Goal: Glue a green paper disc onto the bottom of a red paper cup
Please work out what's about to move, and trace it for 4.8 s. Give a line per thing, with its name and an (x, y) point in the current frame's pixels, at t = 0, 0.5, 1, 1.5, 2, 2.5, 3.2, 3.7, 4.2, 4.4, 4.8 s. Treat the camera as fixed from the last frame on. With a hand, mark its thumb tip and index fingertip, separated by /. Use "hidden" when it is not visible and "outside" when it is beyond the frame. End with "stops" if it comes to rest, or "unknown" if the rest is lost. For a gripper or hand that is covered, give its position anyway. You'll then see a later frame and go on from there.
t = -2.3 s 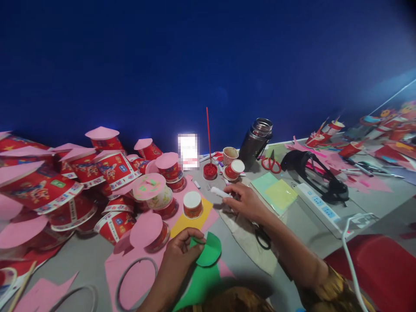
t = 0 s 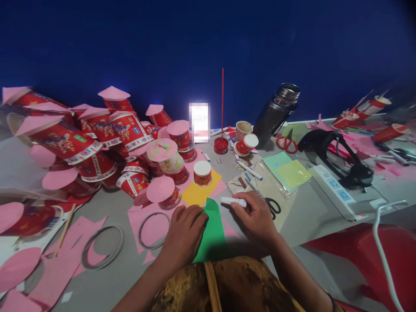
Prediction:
green paper disc: (207, 210) (204, 211) (201, 211) (200, 212) stops
white glue stick: (233, 202) (221, 201) (198, 201) (186, 198) (191, 193) (194, 199) (191, 197) (193, 201) (204, 197) (192, 206) (183, 204)
left hand: (201, 224)/(207, 219) (202, 220)/(201, 210) (207, 224)/(200, 208) (209, 226)/(200, 207) (208, 226)/(200, 207) (208, 225)/(200, 207) (207, 225)/(201, 207) (207, 224)/(200, 207) (201, 222)/(198, 207) (199, 221)/(199, 211) (199, 222)/(200, 211)
right hand: (234, 202)/(232, 201) (224, 201)/(223, 197) (203, 204)/(203, 199) (197, 198)/(199, 193) (209, 190)/(209, 188) (205, 196)/(207, 190) (206, 195)/(206, 189) (205, 198)/(206, 192) (219, 192)/(218, 188) (205, 204)/(204, 199) (199, 206)/(198, 200)

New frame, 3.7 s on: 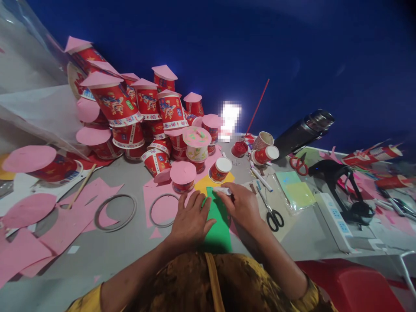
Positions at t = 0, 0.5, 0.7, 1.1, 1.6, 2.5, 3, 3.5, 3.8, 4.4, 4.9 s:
green paper disc: (209, 202) (210, 201) (209, 202) (208, 203) (208, 201) (216, 213) (215, 216) (213, 219) stops
white glue stick: (222, 191) (237, 190) (225, 194) (215, 190) (242, 187) (242, 203) stops
left hand: (213, 217)/(210, 200) (209, 213)/(209, 199) (208, 212)/(209, 202) (207, 213)/(209, 204) (203, 205)/(207, 200) (211, 206)/(210, 204) (216, 212)/(210, 205) (215, 212)/(208, 213) (214, 210)/(208, 214) (214, 216)/(206, 223) (216, 217)/(205, 224)
right hand: (219, 192)/(220, 187) (236, 191)/(234, 186) (220, 198)/(218, 193) (212, 198)/(211, 193) (242, 192)/(239, 187) (224, 207)/(227, 216) (223, 213)/(229, 222) (221, 216)/(228, 225) (222, 216)/(229, 226) stops

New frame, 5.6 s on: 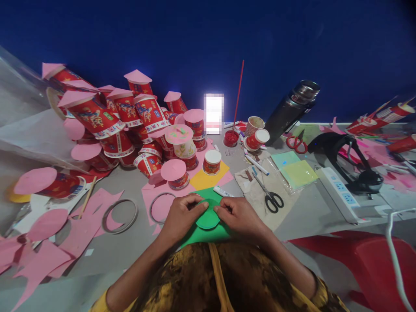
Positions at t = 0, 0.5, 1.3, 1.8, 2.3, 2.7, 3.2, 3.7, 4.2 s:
green paper disc: (208, 214) (216, 197) (219, 193) (218, 194) (217, 196) (218, 194) (214, 197) (206, 192) (196, 187)
white glue stick: (222, 192) hidden hidden hidden hidden hidden hidden (229, 187) (224, 190)
left hand: (209, 204)/(207, 208) (215, 187)/(214, 190) (221, 183)/(216, 188) (221, 182)/(216, 191) (219, 189)/(209, 202) (208, 183)/(210, 188) (217, 190)/(215, 186) unknown
right hand: (216, 208)/(226, 217) (226, 191)/(232, 205) (227, 186)/(235, 200) (228, 187)/(234, 201) (227, 188)/(235, 203) (226, 193)/(238, 202) (222, 194)/(232, 200) (229, 185)/(231, 186) (225, 196)/(229, 195)

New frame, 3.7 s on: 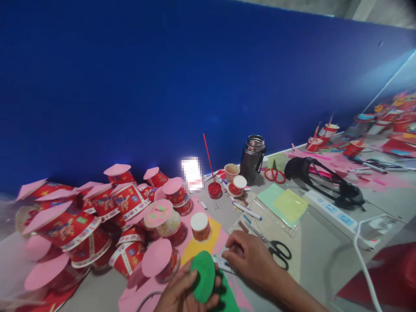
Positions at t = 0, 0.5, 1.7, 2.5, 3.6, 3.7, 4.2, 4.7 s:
green paper disc: (200, 280) (186, 280) (194, 269) (200, 271) (207, 270) (207, 268) (207, 261) (208, 260)
white glue stick: (222, 263) (223, 264) (206, 264) (215, 257) (216, 264) (217, 262) (212, 266) (214, 261)
right hand: (225, 254)/(228, 253) (228, 268)/(231, 265) (202, 270)/(202, 259) (214, 262)/(211, 255) (216, 266)/(213, 260) (216, 265)/(213, 258) (214, 268)/(210, 267) (216, 262)/(212, 260)

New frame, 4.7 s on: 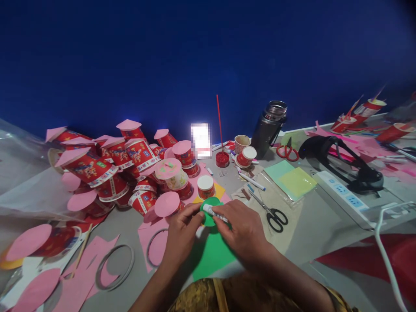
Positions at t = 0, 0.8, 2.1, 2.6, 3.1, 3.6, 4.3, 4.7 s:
green paper disc: (210, 211) (210, 211) (209, 214) (209, 214) (209, 213) (208, 215) (200, 219) (195, 231)
white glue stick: (215, 213) (217, 213) (227, 214) (228, 217) (228, 215) (230, 218) (237, 203) (228, 205)
left hand: (205, 211)/(208, 205) (202, 207)/(206, 207) (205, 209)/(210, 205) (201, 209)/(205, 204) (204, 211)/(207, 205) (204, 211)/(208, 211) (200, 214)/(203, 210) (197, 232)/(197, 216)
right hand: (217, 214)/(213, 212) (216, 213)/(213, 213) (217, 214)/(214, 211) (216, 215)/(212, 215) (217, 214)/(214, 213) (216, 213)/(215, 212) (233, 201)/(230, 196) (231, 206)/(227, 201)

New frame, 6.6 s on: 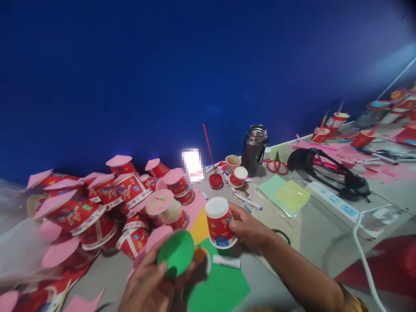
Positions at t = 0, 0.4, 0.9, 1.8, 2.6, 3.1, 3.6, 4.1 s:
green paper disc: (176, 254) (182, 236) (195, 240) (197, 236) (197, 236) (199, 231) (200, 231) (205, 230)
red paper cup with white bottom: (220, 222) (212, 248) (212, 243) (215, 245) (214, 248) (216, 247) (216, 244) (219, 242)
left hand: (172, 255)/(169, 230) (185, 241)/(179, 220) (200, 254)/(195, 225) (193, 251)/(191, 231) (191, 239)/(190, 238) (198, 239)/(195, 234) (194, 238)/(187, 228) (199, 238)/(202, 237)
right hand: (231, 225)/(212, 212) (210, 264)/(209, 237) (204, 262)/(207, 236) (209, 265)/(210, 234) (205, 274)/(211, 232) (206, 271)/(213, 231) (209, 265)/(215, 228) (211, 257)/(216, 228)

